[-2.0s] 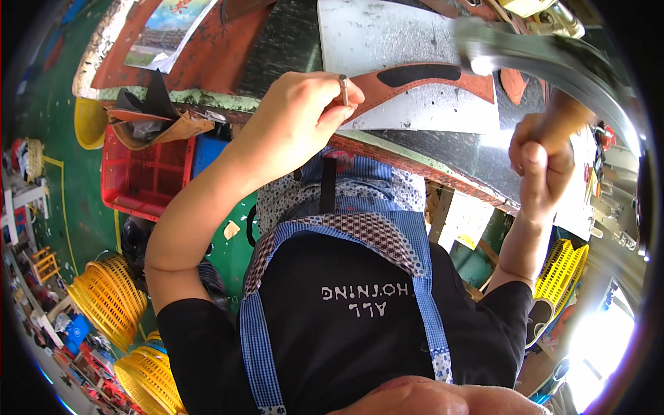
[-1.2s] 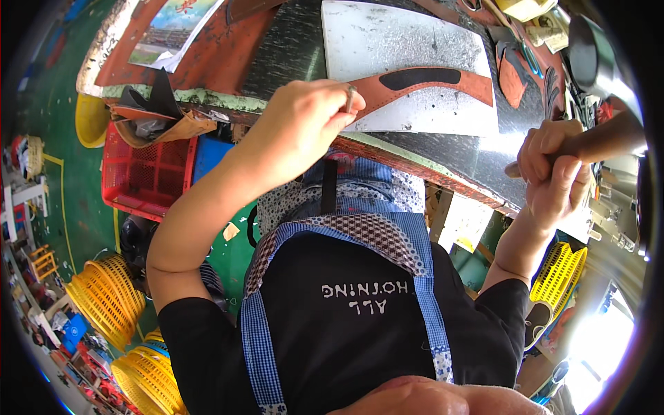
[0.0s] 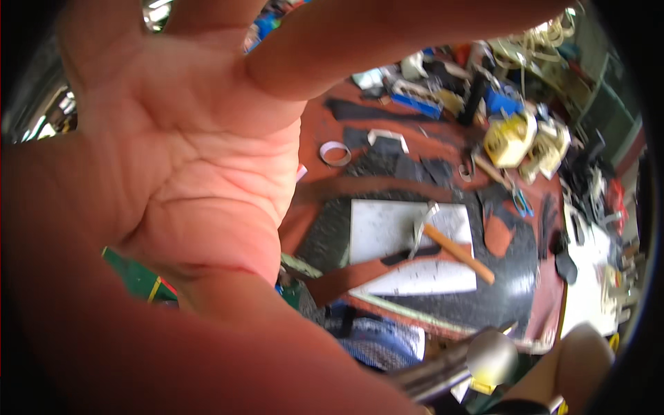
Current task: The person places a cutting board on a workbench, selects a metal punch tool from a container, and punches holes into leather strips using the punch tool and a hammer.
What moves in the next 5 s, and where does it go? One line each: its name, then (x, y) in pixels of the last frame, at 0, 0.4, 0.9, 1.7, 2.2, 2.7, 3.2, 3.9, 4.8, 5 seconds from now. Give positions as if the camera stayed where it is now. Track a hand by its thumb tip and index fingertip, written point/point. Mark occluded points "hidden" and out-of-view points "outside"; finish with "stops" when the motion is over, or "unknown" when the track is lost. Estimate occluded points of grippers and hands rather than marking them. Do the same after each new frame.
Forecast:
claw hammer with wooden handle: (448, 245) (448, 245) (448, 245) (462, 244) (534, 292) (521, 298) (505, 292) (535, 265) (465, 166) (453, 171)
thin metal punch: (446, 371) (405, 302) (339, 153) (359, 214) (406, 231) (379, 245) (379, 244) hidden (399, 159) (403, 163)
curved brown leather strip: (373, 269) (373, 269) (373, 269) (389, 233) (440, 247) (426, 260) (430, 258) (527, 218) (531, 243) (531, 243)
curved brown leather strip: (363, 187) (363, 187) (363, 187) (363, 187) (363, 187) (363, 187) (363, 187) (363, 187) (432, 171) (434, 178)
left hand: (491, 340)/(490, 257) (304, 335)/(283, 274) (378, 160)/(363, 151) (355, 228)/(347, 221) (406, 222)/(411, 218) (380, 235)/(388, 229) (379, 232)/(386, 227) (524, 151)/(522, 139) (392, 174)/(382, 162) (395, 178)/(385, 165)
right hand: (459, 170)/(471, 143) (485, 250)/(495, 223) (502, 271)/(514, 245) (462, 268)/(471, 254) (520, 303)/(523, 290) (506, 311)/(510, 297) (496, 297)/(503, 279) (514, 273)/(524, 271) (454, 175)/(452, 158) (447, 181)/(443, 171)

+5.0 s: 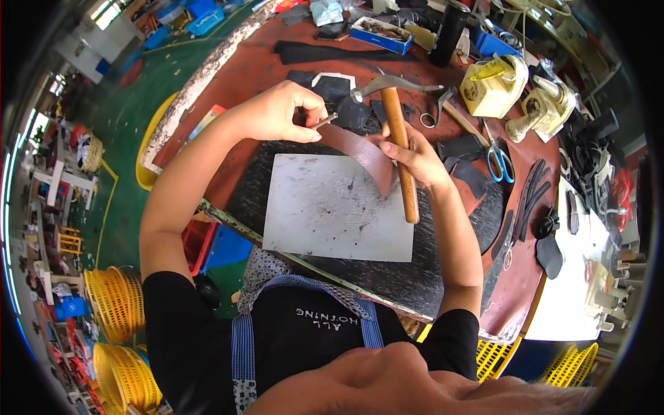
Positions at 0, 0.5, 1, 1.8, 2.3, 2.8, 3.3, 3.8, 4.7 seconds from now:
claw hammer with wooden handle: (397, 133) (415, 149) (411, 169) (421, 195) (473, 270) (450, 271) (412, 198) (431, 199) (440, 263)
thin metal punch: (323, 122) (265, 130) (204, 143) (233, 144) (290, 170) (262, 170) (239, 170) (255, 186) (334, 157)
curved brown leather strip: (351, 143) (320, 144) (269, 159) (290, 171) (342, 191) (320, 182) (300, 174) (322, 183) (347, 192)
left hand: (314, 139)/(297, 125) (260, 155)/(243, 143) (209, 163)/(201, 153) (241, 157)/(226, 149) (282, 154)/(279, 153) unknown
right hand: (382, 145)/(382, 132) (388, 168)/(398, 149) (383, 187)/(396, 169) (396, 213)/(408, 196) (444, 273)/(456, 271) (423, 286)/(433, 277) (398, 221)/(408, 201) (411, 211)/(423, 201) (433, 275)/(439, 269)

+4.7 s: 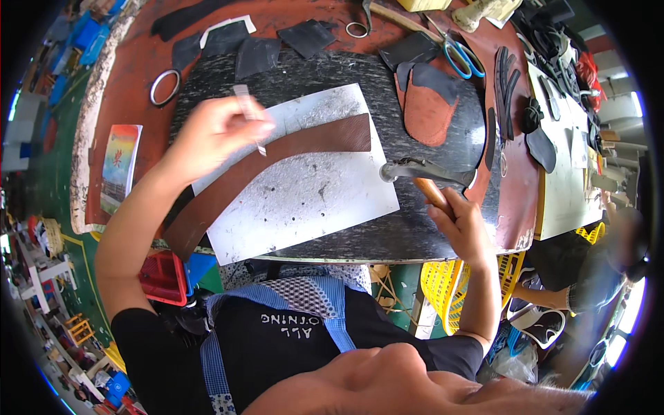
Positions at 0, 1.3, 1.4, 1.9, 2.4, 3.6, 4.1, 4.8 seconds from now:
claw hammer with wooden handle: (434, 195) (432, 239) (433, 243) (457, 218) (478, 209) (491, 212) (468, 207) (534, 215)
thin metal punch: (251, 119) (384, 134) (383, 141) (385, 149) hidden (380, 147) (393, 169) (378, 148)
left hand: (266, 130)/(264, 131) (388, 153)/(379, 151) (390, 156)/(388, 158) (388, 161)/(389, 161) (389, 165)/(388, 163) (377, 159)/(383, 158) (376, 178)/(376, 169) (375, 163)/(378, 160)
right hand: (430, 213)/(433, 202) (421, 249)/(427, 234) (422, 251)/(427, 235) (449, 237)/(452, 238) (466, 228)/(464, 231) (483, 231)/(468, 236) (462, 226)/(457, 233) (517, 237)/(493, 240)

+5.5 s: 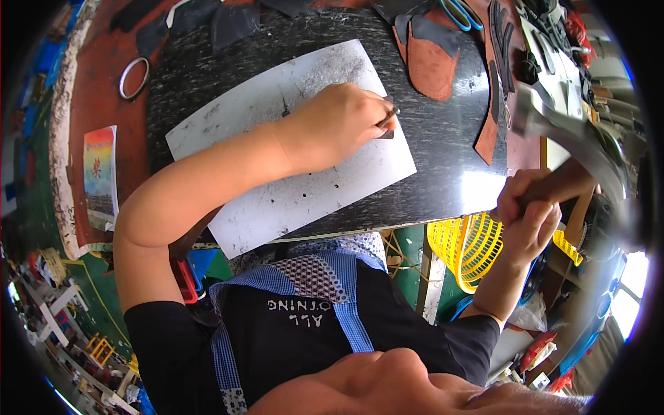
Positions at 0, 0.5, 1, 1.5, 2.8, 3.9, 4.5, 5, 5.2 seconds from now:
claw hammer with wooden handle: (569, 179) (521, 160) (467, 156) (407, 85) (442, 116) (494, 98) (499, 105) (508, 105) (565, 127)
thin metal punch: (387, 118) (366, 101) (341, 119) (315, 138) (319, 79) (364, 71) (358, 75) (349, 74) (360, 77)
curved brown leather strip: (204, 223) (204, 223) (204, 223) (323, 124) (287, 159) stops
left hand: (377, 128)/(383, 124) (371, 120)/(378, 118) (373, 127)/(371, 123) (300, 144)/(287, 139) (339, 97)/(340, 95) (362, 88)/(367, 83) (364, 93)/(355, 90) (354, 89)/(356, 86) (358, 95)/(357, 89)
right hand: (548, 203)/(515, 201) (517, 185)/(493, 191) (458, 177)/(462, 182) (389, 121)/(397, 96) (443, 147)/(440, 142) (482, 126)/(478, 135) (494, 137)/(482, 142) (497, 137)/(483, 138) (544, 158)/(514, 154)

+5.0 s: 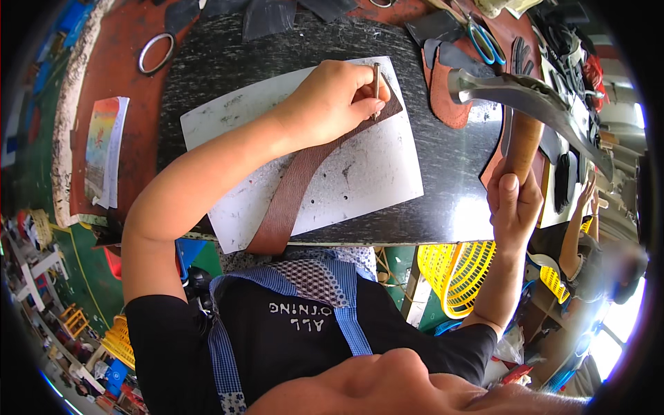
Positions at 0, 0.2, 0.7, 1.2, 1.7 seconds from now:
claw hammer with wooden handle: (523, 143) (573, 172) (554, 152) (485, 165) (478, 171)
thin metal punch: (376, 88) (387, 93) (378, 95) (358, 90) (372, 95)
right hand: (509, 173)/(493, 171) (550, 198)/(521, 191) (534, 183)/(512, 186) (473, 187)/(475, 197) (471, 192)/(468, 199)

